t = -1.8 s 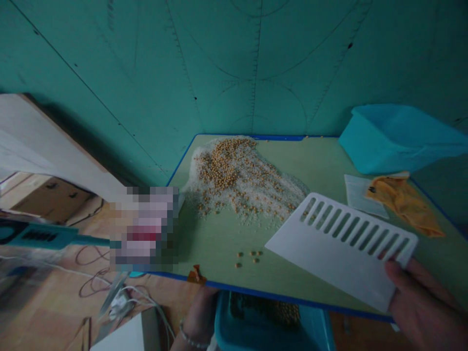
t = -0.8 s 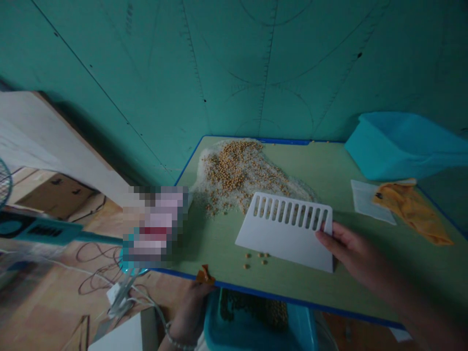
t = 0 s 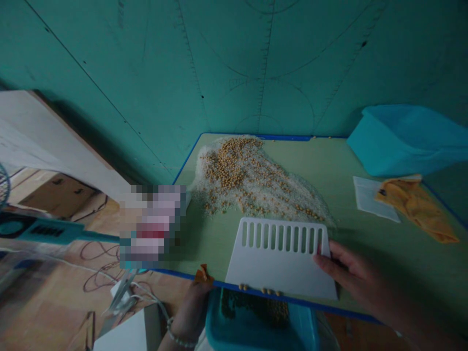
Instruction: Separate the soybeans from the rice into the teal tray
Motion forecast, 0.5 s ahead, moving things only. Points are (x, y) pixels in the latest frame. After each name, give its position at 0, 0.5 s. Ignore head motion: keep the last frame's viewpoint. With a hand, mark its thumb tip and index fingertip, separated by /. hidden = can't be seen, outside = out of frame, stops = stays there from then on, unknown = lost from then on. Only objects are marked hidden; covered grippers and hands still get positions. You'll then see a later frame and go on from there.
left hand: (215, 284)/(205, 269) (222, 285)/(220, 260)
right hand: (312, 254)/(298, 257) (316, 267)/(304, 265)

